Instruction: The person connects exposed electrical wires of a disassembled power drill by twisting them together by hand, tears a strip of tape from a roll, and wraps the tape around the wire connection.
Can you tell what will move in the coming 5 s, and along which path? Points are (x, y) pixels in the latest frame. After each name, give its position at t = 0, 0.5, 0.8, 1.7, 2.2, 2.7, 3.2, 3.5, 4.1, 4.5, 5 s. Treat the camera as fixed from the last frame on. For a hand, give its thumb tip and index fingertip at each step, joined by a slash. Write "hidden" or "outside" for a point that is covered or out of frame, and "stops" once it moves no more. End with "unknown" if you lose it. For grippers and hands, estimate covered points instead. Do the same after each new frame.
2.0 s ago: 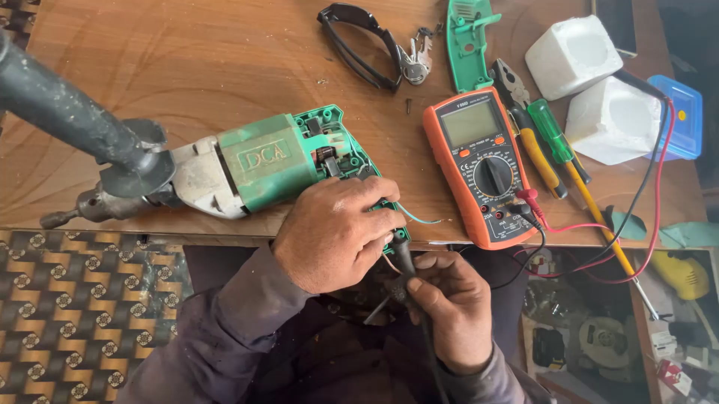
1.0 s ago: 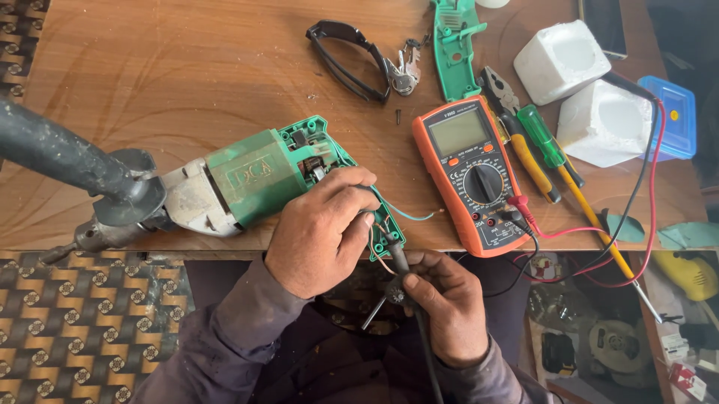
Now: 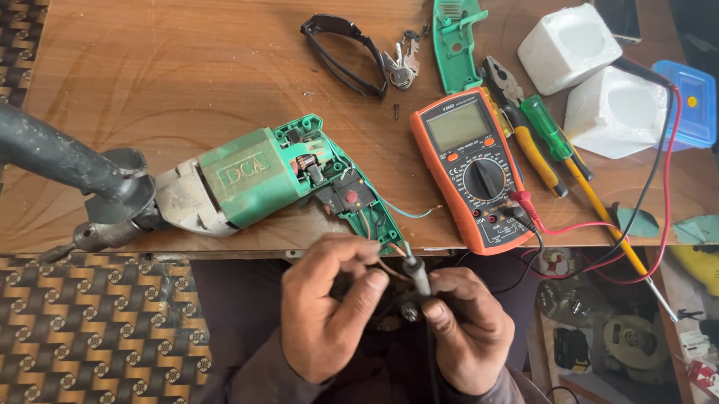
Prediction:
black power cord with stripped ends: (424, 294) (413, 303) (440, 319) (428, 314) (424, 316) (413, 327) (423, 335) (416, 343) (402, 357) stops
left hand: (377, 272)/(372, 248) (409, 297)/(425, 284) (431, 318)/(436, 320) (423, 305)/(417, 300) (417, 303)/(414, 298) (420, 315)/(415, 308) (420, 361)/(406, 357) (409, 382)/(399, 367) (400, 371)/(393, 367) (403, 366)/(385, 358) (401, 370)/(395, 365)
right hand: (425, 305)/(431, 284) (420, 338)/(432, 321) (454, 307)/(467, 290) (440, 329)/(445, 311) (443, 331)/(444, 312) (409, 331)/(396, 329) (446, 359)/(433, 329) (421, 362)/(426, 364) (420, 357)/(420, 334) (405, 350)/(401, 349) (414, 355)/(416, 341)

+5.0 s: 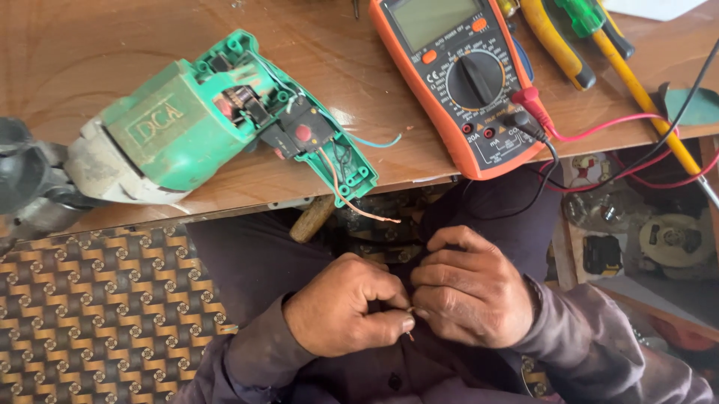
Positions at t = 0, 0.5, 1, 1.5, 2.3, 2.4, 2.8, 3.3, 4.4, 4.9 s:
black power cord with stripped ends: (408, 310) (407, 295) (412, 279) (414, 316) (412, 276) (414, 273) (389, 241) (371, 168) (362, 184) (386, 186)
left hand: (406, 325)/(400, 319) (408, 314)/(402, 305) (416, 314)/(393, 308) (413, 321)/(408, 336) (398, 267)/(399, 265) (399, 267)/(398, 263) (378, 242)/(378, 240) (375, 155)/(368, 146) (379, 193)/(369, 164) (380, 190)/(373, 172)
right hand: (420, 308)/(419, 295) (423, 303)/(424, 274) (420, 274)/(426, 294) (413, 318)/(426, 300) (429, 261)/(430, 257) (434, 257)/(430, 256) (491, 175)/(489, 143) (396, 176)/(424, 108) (396, 175)/(403, 171) (408, 160)/(414, 169)

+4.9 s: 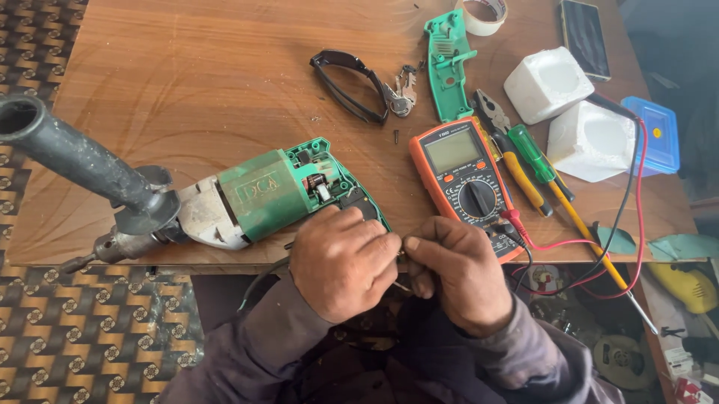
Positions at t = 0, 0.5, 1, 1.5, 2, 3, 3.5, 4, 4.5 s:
black power cord with stripped ends: (395, 256) (378, 249) (383, 257) (390, 256) (402, 257) (401, 253) (390, 258) (399, 273) (392, 265)
left hand: (395, 257)/(394, 242) (387, 256)/(375, 247) (387, 259)/(372, 253) (390, 258)/(378, 255) (399, 267)/(388, 261) (393, 257)/(388, 248) (385, 266)/(381, 251) (392, 280)/(394, 263) (398, 272)/(398, 255)
right hand: (411, 240)/(413, 248) (423, 257)/(406, 230) (415, 263)/(410, 248) (435, 256)/(422, 222) (414, 259)/(417, 261) (418, 242)/(412, 256) (423, 270)/(406, 251) (407, 258)/(405, 257) (432, 281)/(423, 258)

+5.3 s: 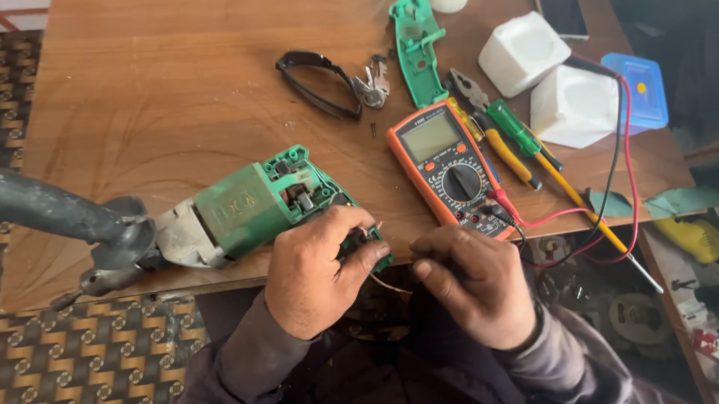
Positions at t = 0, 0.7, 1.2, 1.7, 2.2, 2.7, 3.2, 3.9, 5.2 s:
black power cord with stripped ends: (357, 239) (354, 259) (346, 243) (357, 260) (356, 258) (369, 261) (361, 246) (359, 246) (345, 250)
left hand: (385, 245)/(366, 223) (384, 271)/(363, 250) (375, 250)/(351, 236) (370, 266)/(366, 251) (366, 256)/(358, 239) (329, 222)/(333, 206) (347, 229)/(345, 227) (350, 240)/(348, 235) (367, 255)/(361, 243)
right hand: (425, 264)/(424, 249) (410, 287)/(407, 274) (408, 256)/(405, 247) (382, 236)/(390, 231) (377, 262)/(388, 221) (382, 259)/(398, 218) (365, 256)/(385, 219) (362, 256)/(379, 229) (374, 243)/(377, 234)

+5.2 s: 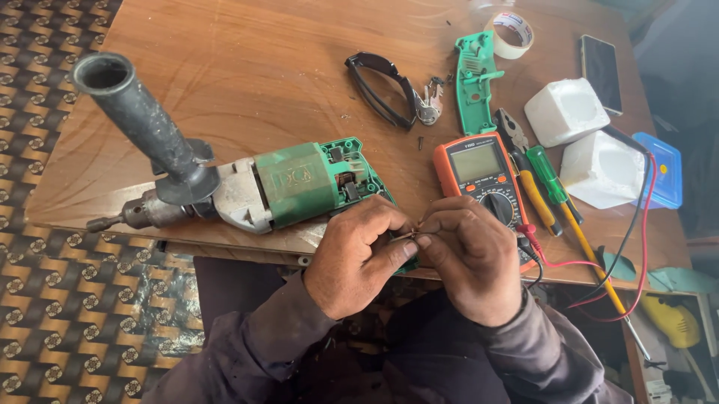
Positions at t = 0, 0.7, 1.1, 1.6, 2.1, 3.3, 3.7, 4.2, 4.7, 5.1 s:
black power cord with stripped ends: (393, 238) (387, 240) (388, 238) (390, 243) (384, 244) (407, 253) (402, 248) (397, 244) (396, 244) (404, 251)
left hand: (413, 247)/(409, 235) (411, 250)/(402, 238) (412, 247)/(401, 233) (414, 250)/(403, 240) (408, 265)/(396, 245) (404, 257)/(396, 249) (411, 248)/(407, 244) (409, 251)/(403, 242) (404, 253)/(384, 251) (406, 251)/(400, 244)
right hand: (421, 237)/(428, 229) (418, 254)/(421, 241) (418, 253)/(419, 239) (427, 257)/(421, 244) (440, 273)/(401, 247) (422, 245)/(430, 247) (432, 239)/(429, 256) (444, 254)/(422, 231) (432, 256)/(420, 238) (437, 244)/(430, 242)

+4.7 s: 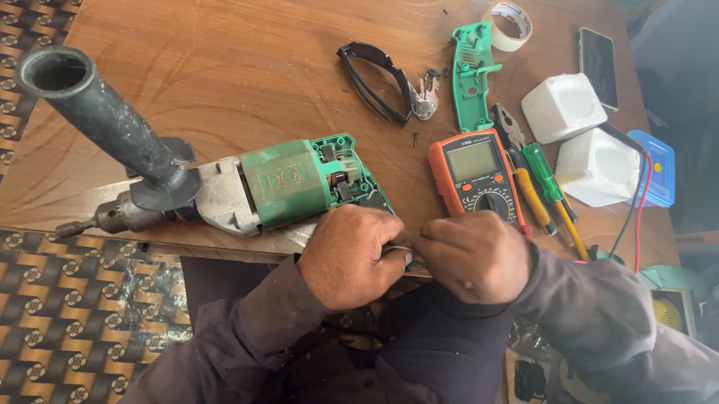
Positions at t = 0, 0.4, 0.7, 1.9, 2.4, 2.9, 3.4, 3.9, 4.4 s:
black power cord with stripped ends: (393, 249) (401, 256) (395, 254) (413, 259) (393, 252) (393, 248) (398, 259) (396, 249) (395, 245)
left hand: (402, 259)/(380, 256) (404, 258)/(399, 250) (399, 259)/(394, 247) (411, 270)/(400, 261) (402, 258)/(390, 248) (406, 244)/(404, 238) (403, 250)/(403, 244) (408, 218)/(409, 213) (401, 212)/(408, 203)
right hand: (430, 263)/(418, 244) (434, 248)/(427, 245) (448, 270)/(424, 238) (421, 256)/(416, 244) (443, 265)/(424, 241) (434, 233)/(436, 242) (411, 260)/(421, 249) (415, 221)/(408, 219) (407, 229)/(409, 227)

